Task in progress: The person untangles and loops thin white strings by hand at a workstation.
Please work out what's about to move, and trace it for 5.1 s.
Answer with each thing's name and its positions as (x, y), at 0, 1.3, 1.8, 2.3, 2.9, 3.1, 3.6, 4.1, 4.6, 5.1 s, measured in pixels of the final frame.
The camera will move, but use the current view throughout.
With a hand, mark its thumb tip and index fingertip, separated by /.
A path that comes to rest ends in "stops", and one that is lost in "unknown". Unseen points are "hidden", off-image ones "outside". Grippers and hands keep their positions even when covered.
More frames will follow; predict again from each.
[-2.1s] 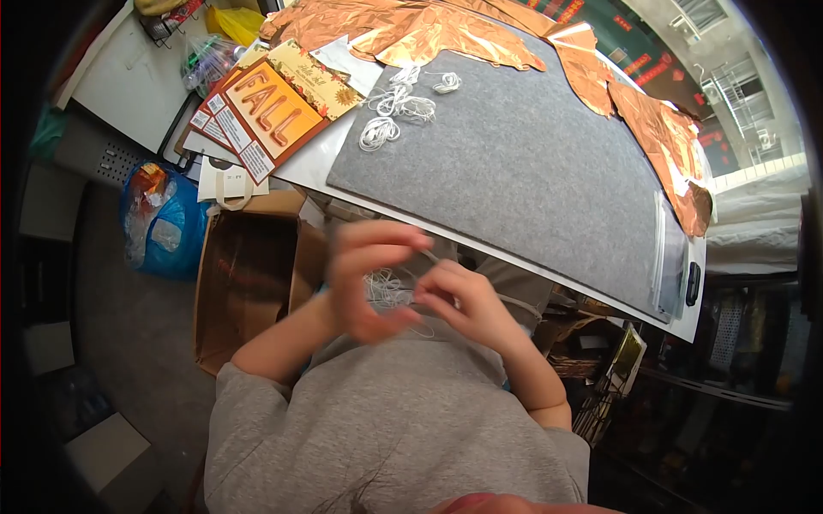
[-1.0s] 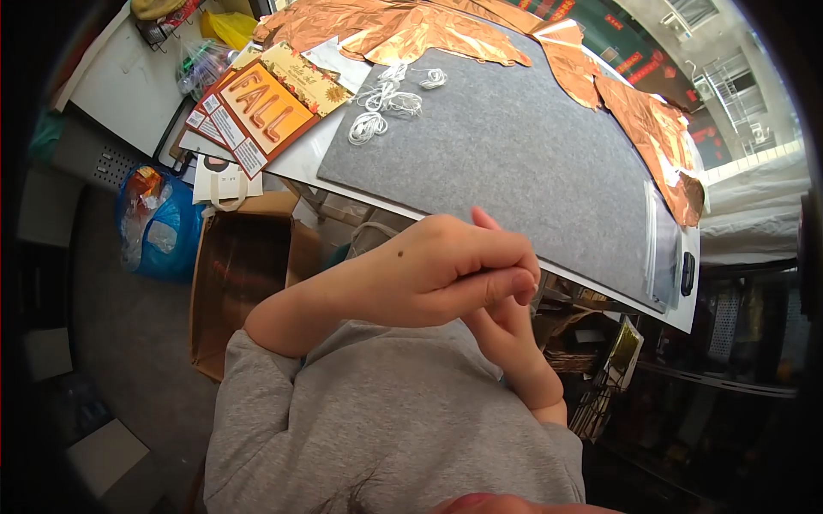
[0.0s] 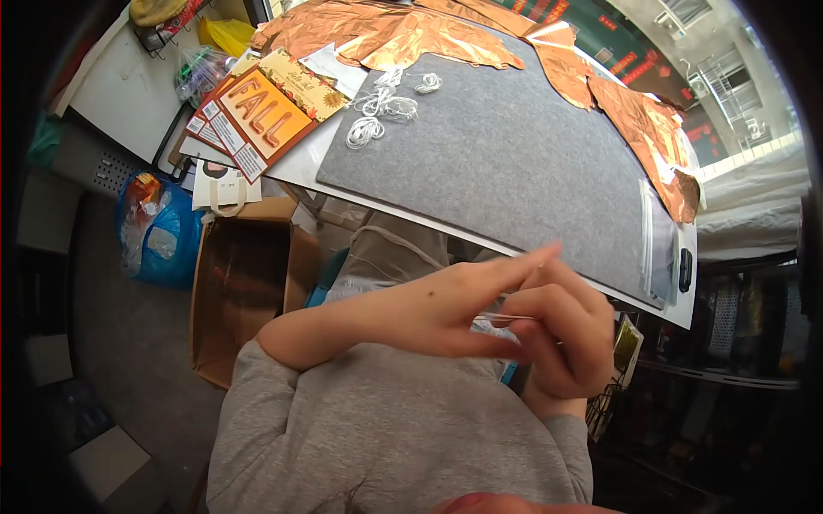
thin white string: (505, 317) (489, 260) (459, 259) (455, 242) (491, 251) (478, 287) (440, 284) (421, 209) (404, 144) (404, 144)
left hand: (517, 339)/(549, 273) (491, 282)/(499, 219) (446, 217)/(464, 248) (430, 199)/(445, 215) (469, 280)/(490, 262) (462, 289)/(479, 287) (445, 261)/(461, 246) (428, 173)/(435, 163) (432, 209)/(436, 182) (414, 255)/(418, 246)
right hand: (513, 321)/(520, 313) (510, 296)/(513, 281) (471, 312)/(472, 316) (456, 294)/(466, 281) (482, 261)/(498, 217) (472, 295)/(472, 267) (462, 287)/(454, 276) (475, 308)/(450, 290) (436, 267)/(438, 257) (433, 257)/(436, 255)

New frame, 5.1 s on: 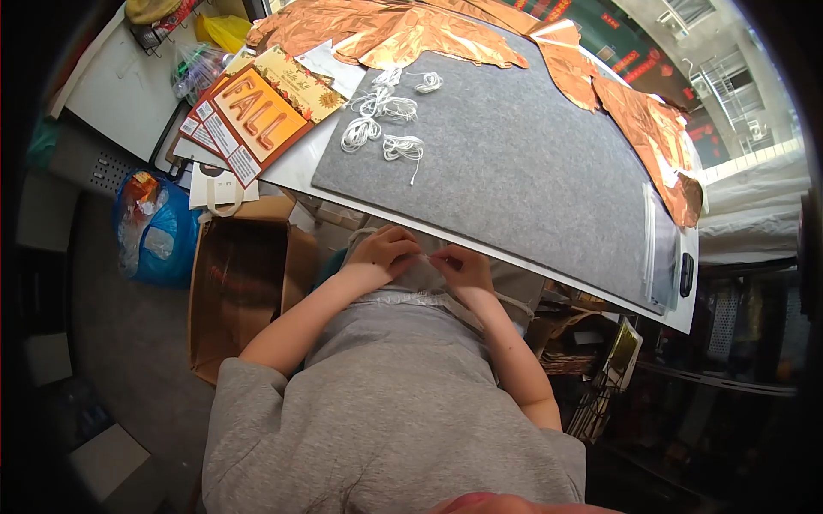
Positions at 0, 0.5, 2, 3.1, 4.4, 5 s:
thin white string: (426, 258) (426, 258) (523, 296) hidden (478, 261) (439, 279)
left hand: (413, 259)/(417, 249) (413, 260)/(412, 255) (495, 315)/(509, 337) (485, 334)/(506, 330) (419, 192)/(432, 248) (454, 247)/(451, 290)
right hand: (432, 261)/(435, 258) (437, 259)/(435, 258) (565, 293)/(563, 274) (548, 336)/(586, 269) (563, 310)/(570, 301) (479, 322)/(491, 266)

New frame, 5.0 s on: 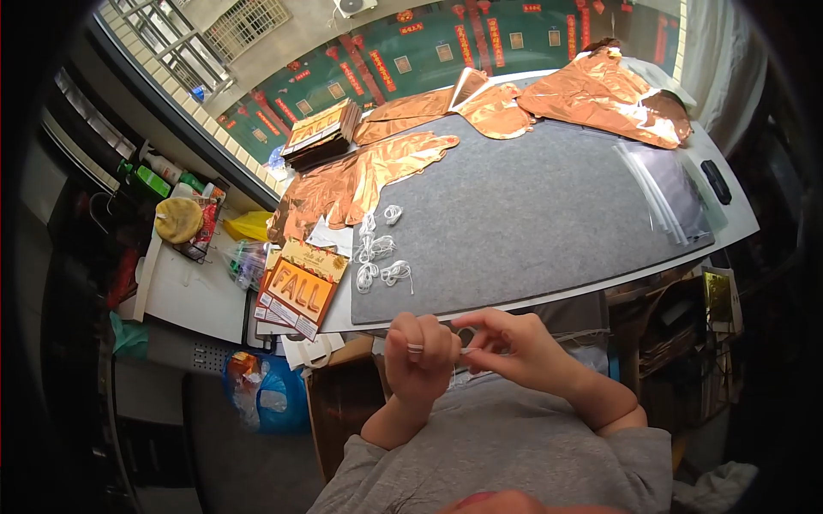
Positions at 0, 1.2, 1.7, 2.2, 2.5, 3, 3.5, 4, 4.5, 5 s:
thin white string: (431, 350) (444, 323) (445, 345) (457, 321) (436, 283) (403, 225) stops
thin white string: hidden hidden hidden hidden hidden hidden (471, 357) (567, 337) (527, 314) (429, 335)
left hand: (390, 330)/(414, 354) (437, 313)/(452, 317) (452, 332)/(484, 319) (445, 322)/(448, 301) (392, 235)/(397, 216) (416, 330)/(433, 320) (481, 372)/(481, 340) (440, 370)/(448, 375) (447, 378)/(452, 364) (324, 346)/(312, 324)
right hand: (469, 367)/(458, 325) (459, 352)/(450, 331) (464, 353)/(456, 339) (467, 352)/(453, 334) (476, 359)/(467, 344) (472, 360)/(473, 355) (474, 359)/(474, 354) (733, 271)/(728, 259) (448, 386)/(439, 334) (535, 322)/(533, 326)

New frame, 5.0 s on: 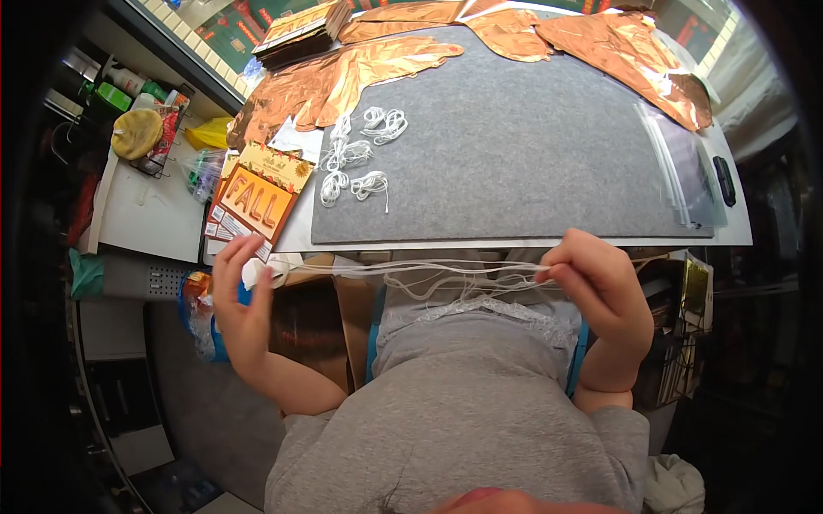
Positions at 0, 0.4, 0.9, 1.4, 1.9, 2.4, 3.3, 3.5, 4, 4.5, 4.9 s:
thin white string: (405, 267) (475, 311) (418, 279) (414, 286) (449, 275) (354, 235) (381, 146) stops
thin white string: hidden hidden hidden hidden hidden hidden hidden (441, 305) (470, 306) (588, 275) (470, 258)
left hand: (276, 274)/(263, 246) (452, 317)/(468, 311) (317, 247)/(345, 280) (354, 258)/(365, 241) (423, 282)/(463, 274) (346, 219)/(364, 219) (424, 317)/(441, 304) (427, 317)/(444, 289) (493, 317)/(499, 321) (441, 286)/(441, 309) (274, 277)/(302, 310)
right hand: (546, 275)/(542, 279) (496, 316)/(489, 295) (442, 316)/(434, 265) (468, 303)/(454, 291) (450, 266)/(444, 250) (451, 299)/(422, 293) (438, 315)/(439, 303) (449, 312)/(449, 303) (486, 306)/(490, 298) (762, 277)/(754, 280) (671, 233)/(677, 212)

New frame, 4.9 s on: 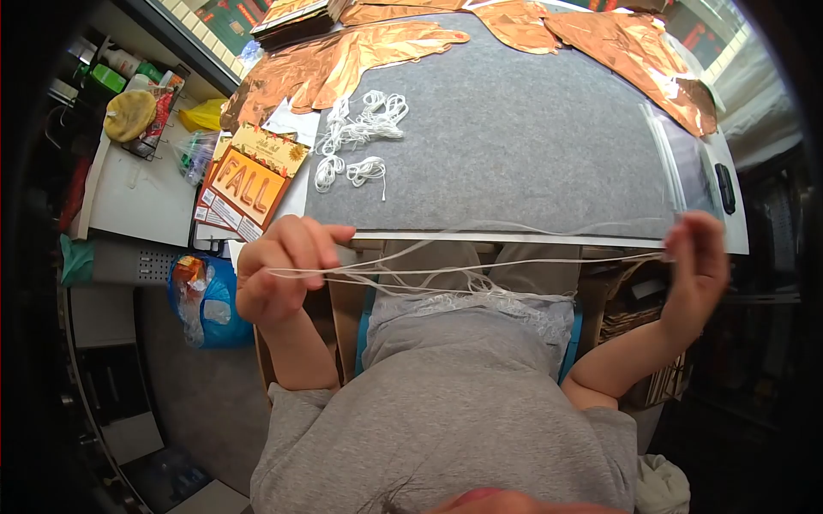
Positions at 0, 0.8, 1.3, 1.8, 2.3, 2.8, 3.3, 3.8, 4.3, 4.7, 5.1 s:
thin white string: (476, 254) (321, 264) (313, 286) (268, 321) (439, 311) (420, 281) (469, 270) (411, 288) (424, 281) (434, 275) (427, 295)
bunch of loose white strings: (469, 283) (469, 283) (488, 285) (490, 281) (505, 286) (505, 286) hidden hidden hidden hidden hidden
left hand: (264, 269)/(293, 304) (153, 248)/(175, 262) (98, 283)/(106, 294) (87, 328)/(92, 325) (426, 316)/(432, 335) (270, 281)/(270, 253) (369, 258)/(392, 284) (347, 250)/(379, 290) (448, 296)/(441, 228) (418, 240)/(442, 258) (359, 226)/(375, 244)
right hand: (677, 239)/(684, 218) (502, 271)/(485, 283) (542, 284)/(523, 267) (562, 260)/(568, 253) (425, 358)/(394, 290) (566, 287)/(560, 284) (544, 297)/(545, 284) (437, 320)/(426, 241) (459, 307)/(448, 282) (461, 304)/(445, 303) (438, 296)/(441, 269)

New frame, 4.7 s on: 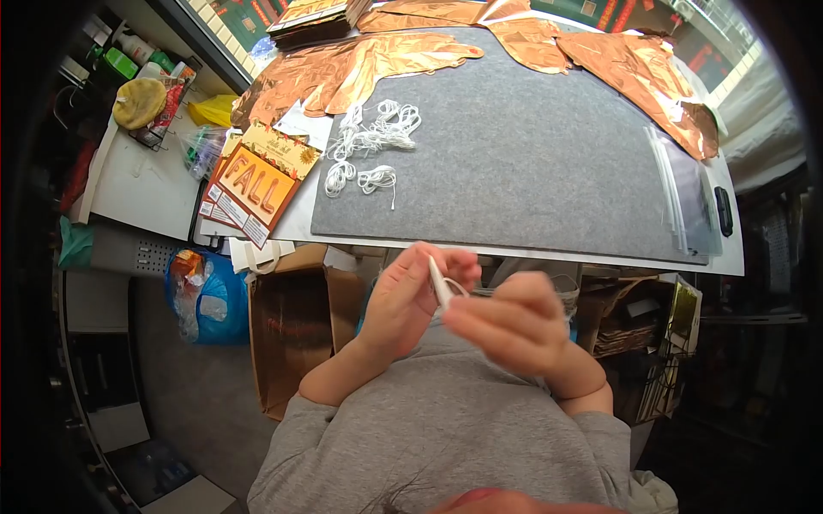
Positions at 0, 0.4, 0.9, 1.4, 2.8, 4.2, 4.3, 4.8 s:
thin white string: (441, 285) (433, 304) (447, 300) hidden (345, 205) stops
thin white string: hidden hidden hidden hidden hidden (330, 305) (325, 302) (280, 320)
bunch of loose white strings: hidden hidden hidden hidden (486, 289) (474, 304) (474, 304) (518, 291)
left hand: (427, 250)/(449, 269) (371, 233)/(387, 252) (434, 260)/(462, 261) (436, 310)/(462, 297) (344, 211)/(345, 195) (224, 285)/(247, 286) (193, 279)/(215, 281) (105, 330)/(117, 337)
right hand: (467, 315)/(454, 313) (443, 305)/(447, 280) (455, 278)/(449, 267) (444, 304)/(442, 292) (443, 289)/(448, 284) (521, 316)/(509, 284) (510, 324)/(499, 297) (595, 283)/(597, 277)

